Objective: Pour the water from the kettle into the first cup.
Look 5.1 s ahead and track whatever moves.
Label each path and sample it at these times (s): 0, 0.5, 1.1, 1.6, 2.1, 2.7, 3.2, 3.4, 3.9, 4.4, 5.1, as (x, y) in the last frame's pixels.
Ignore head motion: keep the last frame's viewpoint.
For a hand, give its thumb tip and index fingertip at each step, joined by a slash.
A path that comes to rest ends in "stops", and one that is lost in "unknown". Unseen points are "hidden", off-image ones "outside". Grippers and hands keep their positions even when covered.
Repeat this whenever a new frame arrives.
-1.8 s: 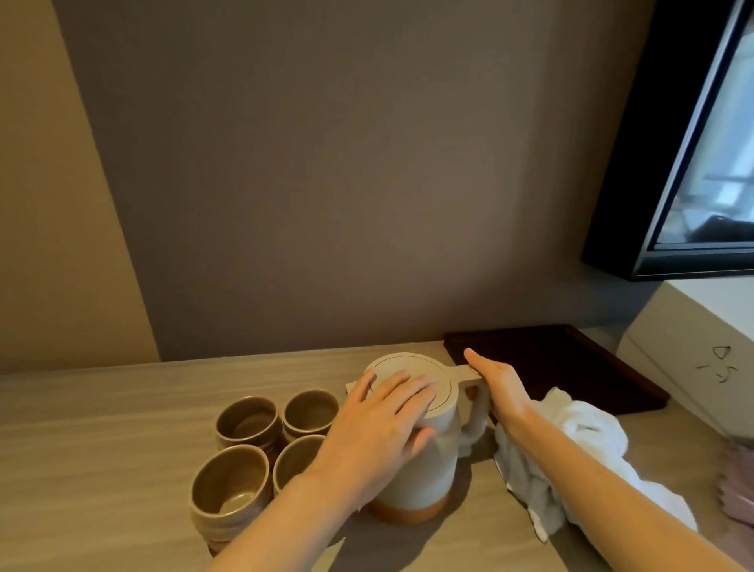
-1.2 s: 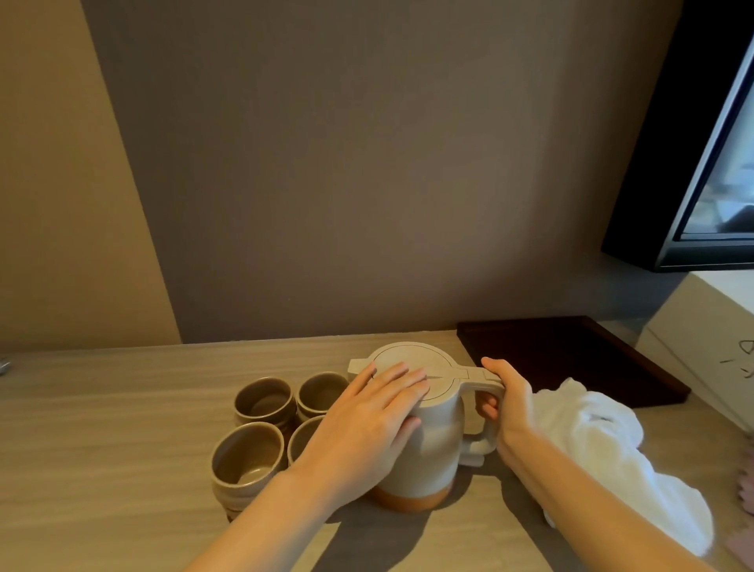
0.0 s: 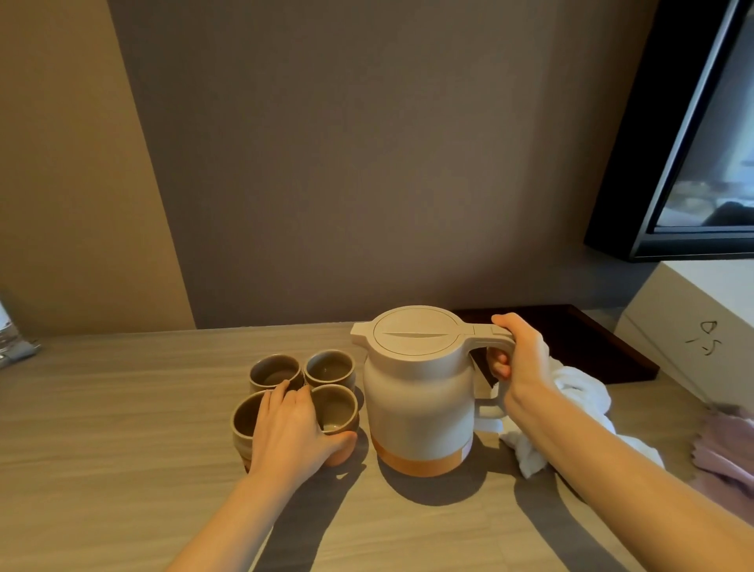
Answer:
beige kettle with orange base: (419, 393) (431, 388) (427, 382) (432, 402) (437, 408) (439, 415) (438, 413) (438, 412) (439, 414) stops
ceramic cup with orange base: (333, 422) (334, 393) (319, 360) (318, 370) (327, 381) (329, 388) (329, 387) (328, 387) (331, 390) (332, 397) (336, 405)
left hand: (359, 425)/(317, 385) (362, 399)/(310, 356) (351, 376)/(304, 301) (354, 401)/(322, 324) (360, 413)/(330, 336) (364, 418)/(330, 345) (364, 415)/(331, 346) (364, 415)/(331, 345) (364, 420)/(332, 348) (364, 425)/(335, 357) (369, 427)/(332, 358)
right hand: (493, 319)/(489, 338) (506, 310)/(503, 329) (496, 282)/(499, 311) (481, 295)/(485, 324) (470, 297)/(473, 320) (467, 303)/(472, 328) (467, 302)/(471, 326) (466, 302)/(470, 326) (463, 303)/(467, 329) (459, 304)/(465, 330) (455, 301)/(461, 329)

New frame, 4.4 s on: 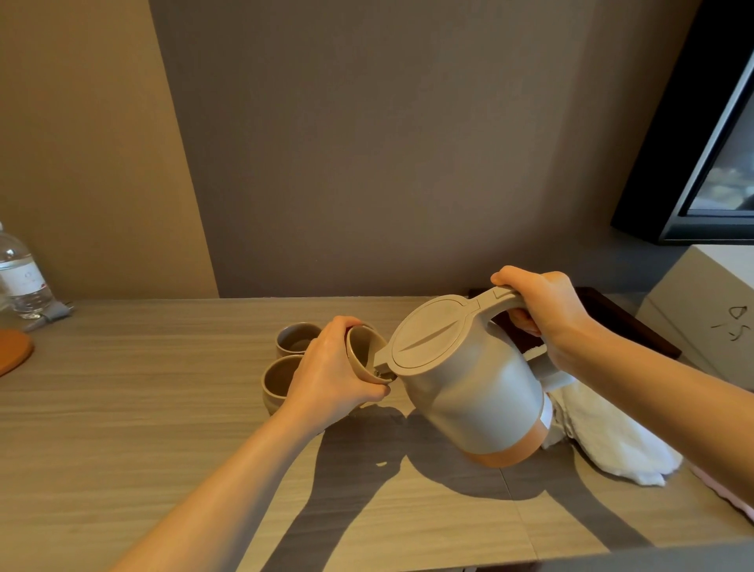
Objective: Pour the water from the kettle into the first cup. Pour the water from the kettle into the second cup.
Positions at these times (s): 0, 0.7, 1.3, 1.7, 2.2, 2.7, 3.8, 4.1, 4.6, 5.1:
beige kettle with orange base: (470, 383) (473, 381) (478, 382) (478, 380) (467, 381) (461, 377) (469, 383) (464, 385) (447, 384) (446, 388)
ceramic cup with orange base: (364, 360) (368, 367) (372, 376) (371, 379) (367, 377) (372, 377) (370, 382) (370, 385) (357, 401) (357, 401)
ceramic cup with orange base: (278, 383) (278, 383) (278, 383) (278, 383) (278, 383) (278, 383) (278, 383) (278, 383) (297, 391) (296, 391)
left hand: (392, 389)/(365, 324) (397, 391)/(362, 325) (403, 392)/(363, 330) (405, 392)/(360, 334) (401, 384)/(347, 332) (404, 377)/(346, 326) (388, 380)/(335, 334) (388, 385)/(349, 325) (321, 383)/(281, 340) (327, 400)/(284, 366)
right hand: (492, 275)/(498, 300) (489, 271)/(494, 298) (494, 272)/(500, 298) (493, 272)/(500, 298) (501, 276)/(502, 302) (517, 287)/(511, 310) (533, 299)/(523, 318) (528, 300)/(519, 320) (511, 295)/(504, 316) (507, 299)/(502, 322)

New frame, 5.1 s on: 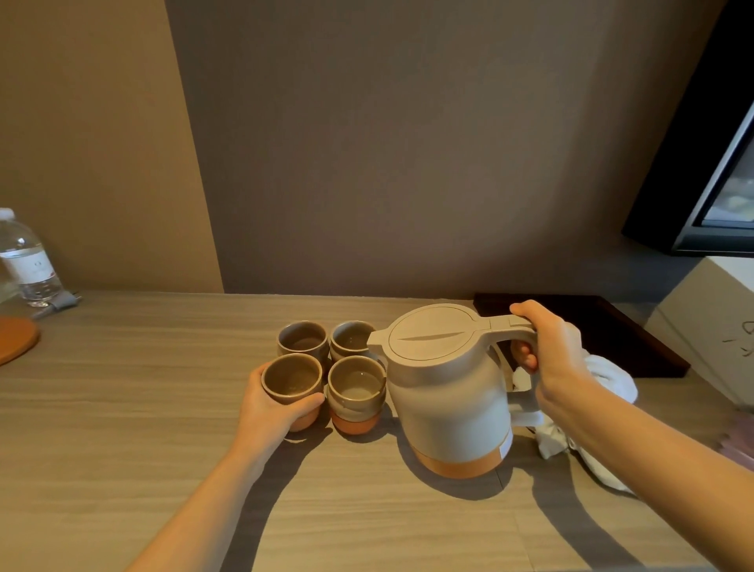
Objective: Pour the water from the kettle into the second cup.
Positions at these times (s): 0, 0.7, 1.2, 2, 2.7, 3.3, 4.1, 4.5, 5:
beige kettle with orange base: (447, 393) (449, 382) (449, 373) (450, 391) stops
ceramic cup with orange base: (295, 390) (283, 355) (332, 342) (343, 352) (343, 358) (339, 361) (339, 364) (337, 368) (335, 372)
left hand: (326, 400)/(285, 364) (316, 363)/(271, 321) (366, 381)/(329, 310) (369, 394)/(343, 317) (374, 398)/(339, 324) (372, 401)/(335, 329) (375, 403)/(334, 331) (378, 406)/(335, 335) (375, 407)/(328, 338)
right hand: (512, 305)/(506, 328) (523, 291)/(519, 316) (522, 267)/(523, 296) (492, 275)/(498, 303) (481, 271)/(488, 300) (474, 271)/(483, 302) (470, 270)/(479, 298) (467, 272)/(476, 298) (463, 272)/(474, 300)

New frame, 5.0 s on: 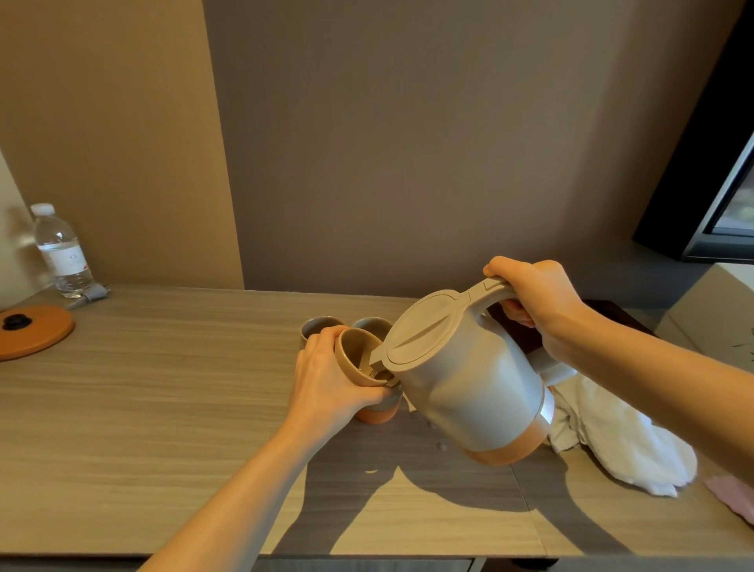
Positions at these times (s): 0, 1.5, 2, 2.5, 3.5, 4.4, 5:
beige kettle with orange base: (468, 379) (451, 377) (448, 382) (447, 385) (447, 390) (446, 380) (467, 374)
ceramic cup with orange base: (359, 362) (342, 376) (339, 384) (339, 391) (339, 397) (339, 370) (317, 365)
left hand: (398, 394)/(354, 329) (385, 398)/(332, 340) (380, 402)/(330, 346) (380, 408)/(329, 353) (379, 415)/(330, 361) (378, 388)/(328, 334) (355, 371)/(304, 333)
right hand: (484, 269)/(495, 295) (462, 264)/(485, 289) (457, 268)/(476, 295) (454, 271)/(473, 296) (455, 279)/(477, 305) (496, 275)/(506, 299) (525, 278)/(526, 304)

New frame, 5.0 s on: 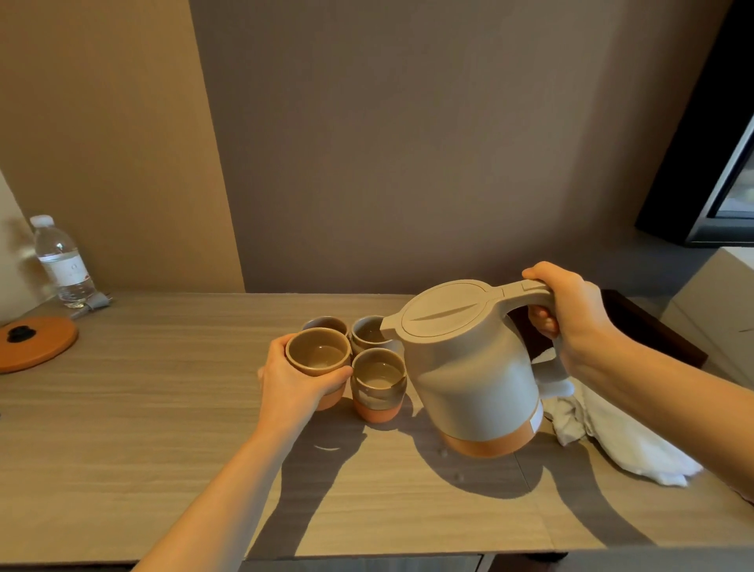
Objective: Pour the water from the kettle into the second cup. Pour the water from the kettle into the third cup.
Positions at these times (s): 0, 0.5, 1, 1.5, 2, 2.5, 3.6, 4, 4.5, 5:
beige kettle with orange base: (468, 370) (472, 370) (465, 366) (470, 358) (473, 358) (481, 355) (456, 350) (454, 352) (462, 363) (462, 369)
ceramic cup with orange base: (318, 366) (319, 382) (321, 383) (312, 384) stops
ceramic cup with orange base: (370, 333) (370, 333) (370, 333) (370, 333) (380, 333) (377, 315) (331, 332) (348, 343) (355, 355) (352, 362)
left hand: (355, 371)/(304, 334) (350, 392)/(302, 359) (346, 372)/(287, 339) (387, 333)/(353, 302) (399, 345)/(363, 333) (399, 318)/(363, 295) (361, 347)/(318, 293) (374, 377)/(344, 307) (384, 389)/(355, 318) (392, 396)/(352, 325)
right hand: (524, 271)/(525, 297) (528, 277)/(528, 302) (521, 277)/(518, 300) (525, 272)/(523, 297) (525, 280)/(520, 299) (538, 277)/(534, 298) (526, 248)/(525, 276) (501, 237)/(510, 264) (483, 246)/(494, 272) (474, 255)/(490, 284)

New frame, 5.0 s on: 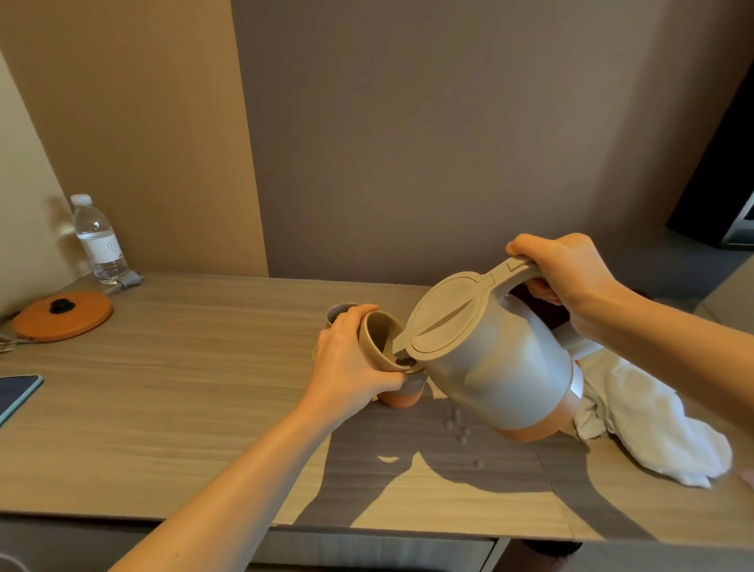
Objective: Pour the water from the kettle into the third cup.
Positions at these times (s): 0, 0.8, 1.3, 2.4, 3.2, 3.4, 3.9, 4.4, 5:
ceramic cup with orange base: (381, 346) (381, 360) (383, 361) (386, 365) (379, 372) (378, 377) (378, 386) (380, 391) (380, 396)
left hand: (420, 380)/(381, 310) (419, 392)/(379, 324) (421, 389)/(379, 324) (432, 390)/(379, 323) (429, 395)/(374, 328) (426, 397)/(370, 332) (420, 399)/(368, 342) (421, 403)/(370, 348) (420, 408)/(369, 352)
right hand: (508, 245)/(525, 275) (504, 255)/(523, 284) (503, 253)/(518, 281) (508, 246)/(524, 281) (500, 242)/(513, 271) (496, 242)/(513, 272) (487, 247)/(514, 279) (489, 252)/(517, 283) (484, 253)/(504, 287)

